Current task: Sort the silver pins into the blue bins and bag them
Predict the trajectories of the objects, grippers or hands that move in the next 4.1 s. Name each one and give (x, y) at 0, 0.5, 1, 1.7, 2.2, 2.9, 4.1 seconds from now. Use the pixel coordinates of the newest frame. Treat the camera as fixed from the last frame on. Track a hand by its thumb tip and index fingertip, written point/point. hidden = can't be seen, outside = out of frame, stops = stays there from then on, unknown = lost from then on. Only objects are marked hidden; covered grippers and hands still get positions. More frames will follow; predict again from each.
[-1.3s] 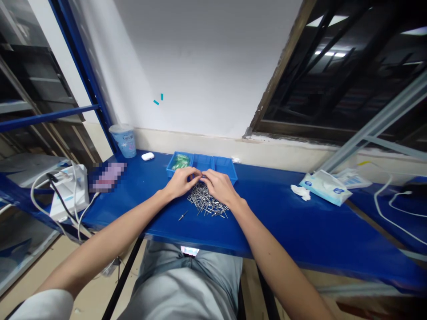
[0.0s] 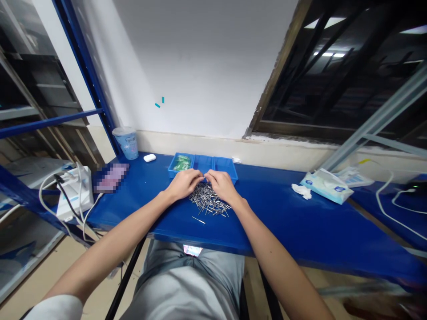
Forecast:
silver pin: (199, 220) (199, 220) (199, 220) (199, 220) (199, 220) (194, 224) (200, 174)
silver pin: (204, 177) (203, 174) (229, 158) (221, 173) (221, 173) hidden hidden
silver pin: hidden (248, 186) (246, 184) (244, 183) (228, 190) hidden hidden
right hand: (205, 175)/(207, 183) (207, 174)/(206, 178) (234, 160)/(231, 160) (246, 186)/(242, 185) (231, 191)/(224, 192) (202, 225)/(202, 229) (204, 174)/(199, 175)

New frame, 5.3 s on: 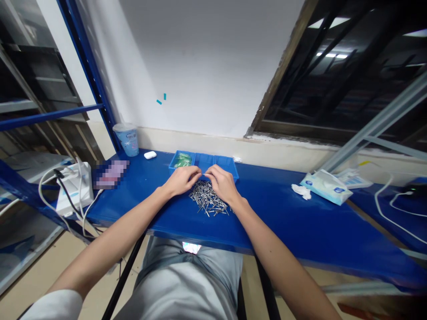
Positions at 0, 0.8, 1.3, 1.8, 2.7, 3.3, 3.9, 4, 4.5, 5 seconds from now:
silver pin: (203, 174) (230, 158) hidden hidden hidden hidden hidden hidden hidden hidden
silver pin: hidden hidden hidden hidden (204, 177) (203, 175) (203, 174) (203, 173) (228, 160) hidden
left hand: (200, 175)/(201, 177) (210, 192)/(206, 190) (208, 189)/(205, 188) (206, 189)/(202, 189) (201, 178)/(202, 179) (202, 176)/(203, 176) (202, 174)/(200, 177) (202, 174)/(199, 177) (196, 179)/(195, 181) (191, 188)/(192, 187)
right hand: (207, 173)/(204, 177) (229, 161)/(229, 156) (216, 168)/(213, 172) (213, 170)/(212, 174) (207, 176)/(205, 178) (205, 176)/(203, 178) (207, 175)/(204, 178) (207, 174)/(204, 176) (230, 162)/(225, 164) (229, 162)/(224, 164)

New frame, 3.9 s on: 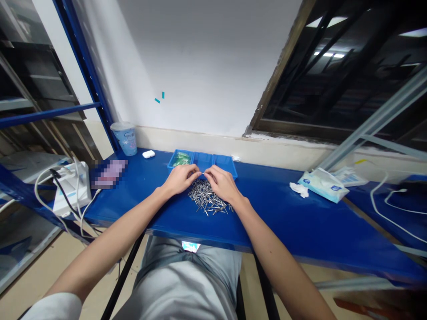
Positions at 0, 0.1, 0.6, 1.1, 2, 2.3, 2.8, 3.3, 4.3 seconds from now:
silver pin: (202, 173) (202, 173) (227, 159) hidden hidden hidden hidden hidden hidden
left hand: (201, 173)/(199, 176) (200, 173)/(198, 176) (195, 178)/(194, 180) (190, 188)/(191, 186) (191, 187)/(192, 189) (193, 182)/(193, 185) (199, 179)/(198, 181) (198, 181)/(198, 179) (202, 180)/(203, 180)
right hand: (206, 174)/(203, 177) (206, 173)/(203, 176) (229, 161)/(224, 163) (227, 161)/(223, 163) (218, 166)/(214, 170) (214, 168)/(210, 172) (202, 179)/(201, 182) (200, 181)/(201, 184) (205, 177)/(203, 180)

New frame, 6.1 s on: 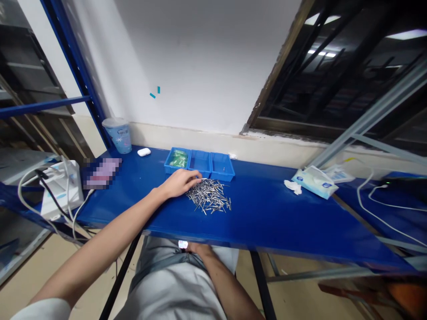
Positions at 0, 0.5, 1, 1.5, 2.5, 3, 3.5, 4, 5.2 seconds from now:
silver pin: (202, 179) (202, 179) (203, 182) (202, 178) (197, 172) (197, 170) (198, 172) (232, 152) hidden
left hand: (200, 182)/(200, 184) (201, 181)/(201, 184) (201, 182)/(202, 184) (200, 179)/(200, 181) (196, 173)/(194, 176) (194, 170)/(192, 173) (196, 173)/(195, 175) (192, 173)/(192, 176) (187, 181)/(189, 183)
right hand: (183, 251)/(183, 243) (185, 253)/(184, 246) (186, 252)/(184, 250) (210, 203)/(214, 206) (198, 170)/(197, 175) (201, 169)/(200, 171) (198, 169)/(200, 177) (238, 156)/(232, 158) (206, 167)/(204, 172)

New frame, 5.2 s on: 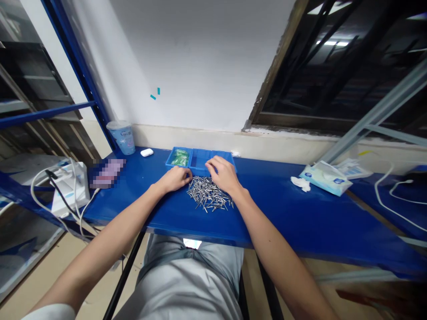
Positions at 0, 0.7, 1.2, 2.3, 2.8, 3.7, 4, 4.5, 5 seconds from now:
right hand: (207, 164)/(205, 169) (202, 173)/(200, 175) (200, 174)/(199, 176) (201, 171)/(199, 170) stops

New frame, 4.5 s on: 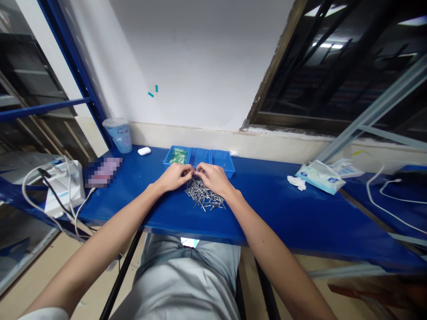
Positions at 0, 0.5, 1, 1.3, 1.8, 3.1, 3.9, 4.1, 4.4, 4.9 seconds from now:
right hand: (195, 173)/(195, 173) (196, 173)/(194, 172) (196, 173)/(195, 172) (195, 174)/(194, 174) (196, 173)/(195, 175) (211, 156)/(210, 151) (198, 176)/(196, 179) (197, 177)/(196, 180) (195, 179)/(197, 180) (197, 173)/(195, 175)

